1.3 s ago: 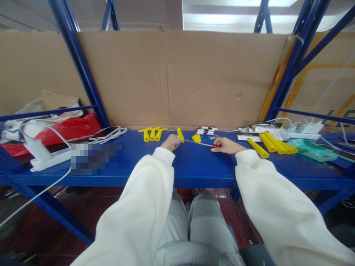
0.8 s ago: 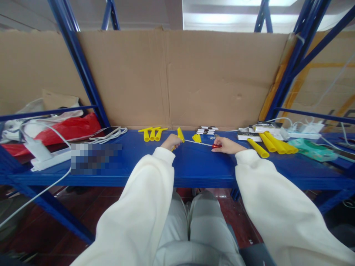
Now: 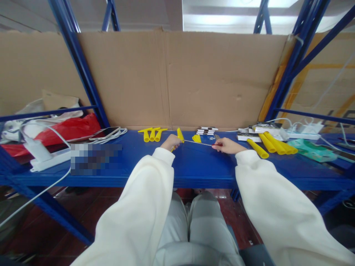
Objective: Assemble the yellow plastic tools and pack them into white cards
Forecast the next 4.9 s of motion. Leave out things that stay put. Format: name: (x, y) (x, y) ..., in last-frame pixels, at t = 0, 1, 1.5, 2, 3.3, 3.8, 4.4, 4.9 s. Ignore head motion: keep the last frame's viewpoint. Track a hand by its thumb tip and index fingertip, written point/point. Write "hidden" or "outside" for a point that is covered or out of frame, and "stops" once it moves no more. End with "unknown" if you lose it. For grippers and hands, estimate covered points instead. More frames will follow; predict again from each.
right hand: (209, 147)/(216, 149) (210, 147)/(215, 149) (209, 148)/(214, 150) (209, 148)/(214, 149) (209, 150)/(214, 148) (210, 149)/(214, 149) (219, 148)/(218, 146) (218, 146)/(217, 144)

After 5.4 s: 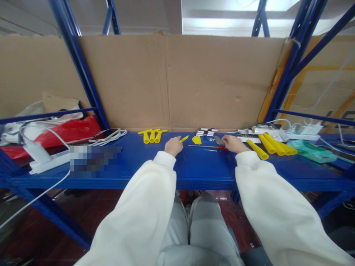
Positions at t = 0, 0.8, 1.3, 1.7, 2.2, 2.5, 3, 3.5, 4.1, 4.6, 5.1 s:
yellow T-shaped plastic tool: (182, 140) (188, 142) (188, 142) (189, 142) (189, 142) (189, 142) (189, 140) stops
left hand: (181, 144)/(181, 138) (187, 144)/(192, 138) (189, 144)/(194, 140) (189, 144)/(194, 140) (190, 145)/(194, 141) (189, 145)/(194, 141) (187, 144)/(192, 140) stops
right hand: (224, 141)/(220, 142) (215, 141)/(209, 140) (213, 140)/(209, 141) (214, 141)/(208, 141) (211, 143)/(209, 144) (212, 144)/(210, 145) (197, 141)/(196, 142) (197, 140)/(195, 143) (196, 140)/(195, 143) (195, 140)/(196, 140) (194, 141)/(194, 138)

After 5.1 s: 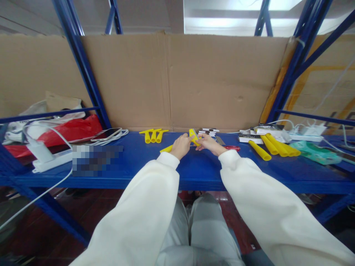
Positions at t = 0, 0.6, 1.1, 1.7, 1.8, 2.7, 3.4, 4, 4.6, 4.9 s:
yellow T-shaped plastic tool: (191, 139) (195, 139) (190, 133) (186, 147) (187, 147) (189, 148) stops
left hand: (189, 141)/(194, 137) (189, 145)/(199, 139) (186, 141)/(194, 130) (192, 144)/(189, 131) (192, 145)/(190, 132) (195, 147)/(193, 134) (194, 147)/(194, 135) (196, 148)/(195, 135) stops
right hand: (195, 141)/(195, 138) (202, 139)/(200, 136) (215, 134)/(210, 130) (219, 142)/(212, 141) (218, 142)/(212, 140) (212, 143)/(210, 144) (205, 136)/(203, 138) (199, 135)/(201, 137) stops

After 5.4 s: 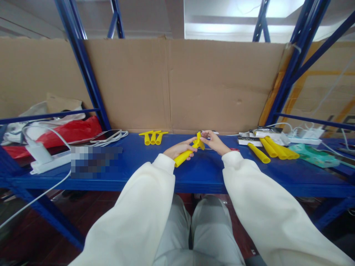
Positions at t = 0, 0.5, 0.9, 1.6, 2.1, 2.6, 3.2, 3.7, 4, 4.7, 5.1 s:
yellow T-shaped plastic tool: (190, 151) (191, 152) (190, 152) (181, 149) stops
red-handled screwdriver: (212, 150) (212, 150) (212, 150) (213, 149) (211, 142) (211, 141) stops
left hand: (196, 152)/(198, 137) (197, 152)/(198, 137) (197, 151)/(197, 137) (186, 145)/(183, 134) (187, 146)/(183, 135) (186, 146)/(184, 135) (186, 146)/(185, 135) (185, 147)/(184, 135) stops
right hand: (198, 137)/(201, 135) (198, 138)/(199, 139) (198, 137)/(200, 138) (218, 153)/(221, 151) (217, 146)/(220, 146) (216, 145)/(219, 145) (216, 145)/(219, 145) (214, 147)/(219, 144) (215, 147)/(220, 146) (211, 148)/(217, 148) (212, 146)/(219, 147)

